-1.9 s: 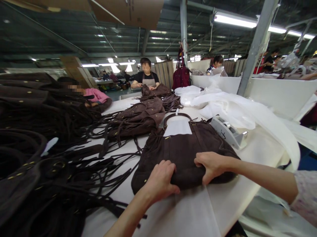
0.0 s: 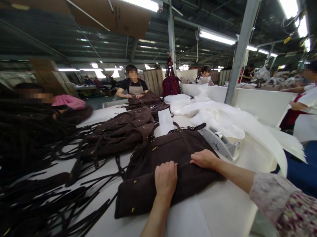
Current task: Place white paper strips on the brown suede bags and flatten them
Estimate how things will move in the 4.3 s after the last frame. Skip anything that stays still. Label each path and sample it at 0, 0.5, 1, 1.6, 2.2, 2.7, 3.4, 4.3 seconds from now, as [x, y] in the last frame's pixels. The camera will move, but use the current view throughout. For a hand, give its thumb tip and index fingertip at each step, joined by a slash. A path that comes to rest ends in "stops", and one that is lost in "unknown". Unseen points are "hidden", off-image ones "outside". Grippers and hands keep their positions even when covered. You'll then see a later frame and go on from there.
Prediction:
brown suede handbag: [171, 168] [171, 167] [182, 170] [183, 170] [185, 169] [182, 168] stops
left hand: [176, 163]/[175, 169] [177, 164]/[175, 169] [149, 184]/[147, 176] [138, 196]/[132, 192] [146, 203]/[154, 171] [144, 189]/[149, 180] [142, 194]/[146, 196] [160, 199]/[163, 200]
right hand: [192, 161]/[197, 159] [196, 165]/[201, 161] [180, 175]/[182, 173] [180, 171]/[184, 170] [179, 178]/[181, 176] [178, 176]/[181, 175] [193, 178]/[192, 179] [199, 196]/[192, 198]

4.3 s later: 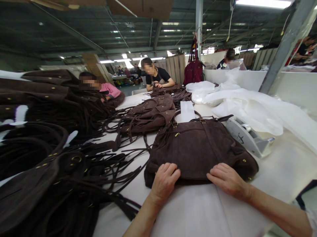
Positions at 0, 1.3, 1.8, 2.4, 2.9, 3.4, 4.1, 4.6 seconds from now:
brown suede handbag: [197, 151] [195, 153] [191, 153] [189, 156] hidden hidden [185, 154] [187, 153]
white paper strip: [187, 112] [187, 112] [187, 112] [187, 112] [183, 114] [178, 118] [190, 138] [191, 143]
left hand: [177, 173]/[180, 174] [192, 171]/[190, 169] [205, 182]/[208, 163] [207, 180]/[208, 164] unknown
right hand: [214, 179]/[207, 179] [211, 182]/[204, 179] [210, 183]/[213, 184] [192, 133]/[191, 135] unknown

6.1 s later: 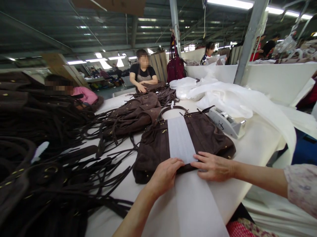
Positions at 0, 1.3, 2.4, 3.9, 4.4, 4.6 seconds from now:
brown suede handbag: [182, 145] [183, 150] [183, 149] [176, 143] stops
white paper strip: [181, 142] [184, 150] [182, 145] [177, 133] stops
piece of clear tape: hidden hidden hidden [228, 110] [240, 112] [241, 126]
left hand: [175, 173]/[186, 168] [180, 168]/[182, 169] [173, 160]/[175, 151] [183, 150]/[186, 147] stops
right hand: [202, 175]/[201, 175] [202, 162]/[199, 150] [198, 159]/[194, 160] [227, 111]/[231, 117] [243, 115]/[245, 117] [246, 129]/[247, 131]

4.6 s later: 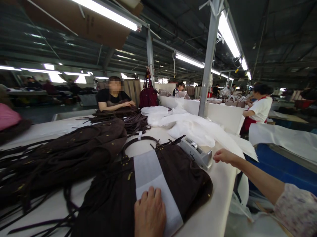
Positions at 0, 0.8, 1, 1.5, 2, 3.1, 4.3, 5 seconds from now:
white paper strip: [150, 179] [150, 186] [150, 185] [150, 185] [149, 183] [149, 181] [155, 178] [153, 188]
piece of clear tape: [213, 159] [161, 178] [159, 175] [160, 177] [160, 179] [161, 177] hidden hidden
piece of clear tape: hidden hidden hidden hidden hidden hidden [219, 171] [141, 192]
left hand: [157, 200]/[161, 197] [161, 206]/[162, 194] [162, 205]/[162, 193] [161, 205]/[163, 188] [163, 203]/[164, 187] [161, 203]/[163, 185] [155, 205]/[159, 197] [163, 213]/[159, 200]
right hand: [217, 162]/[218, 164] [162, 179]/[164, 178] [161, 175]/[163, 176] [161, 178]/[163, 178] [160, 179]/[162, 179] [157, 169]/[160, 166] [217, 173]/[220, 176] [143, 192]/[143, 193]

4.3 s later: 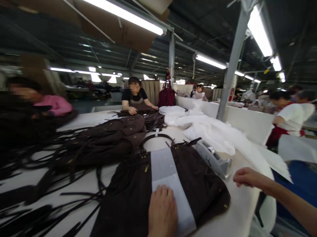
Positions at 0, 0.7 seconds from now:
white paper strip: [165, 176] [163, 185]
piece of clear tape: [233, 179] [152, 187]
left hand: [164, 202]/[167, 195] [171, 212]/[168, 199]
right hand: [230, 181]/[234, 185] [153, 187]/[153, 188]

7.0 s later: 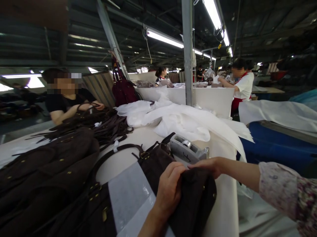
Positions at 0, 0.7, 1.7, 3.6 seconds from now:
left hand: [183, 177]/[189, 176] [187, 180]/[193, 180] [192, 182]/[200, 182] [212, 206]/[208, 188]
right hand: [188, 170]/[193, 182] [205, 183]/[203, 182] unknown

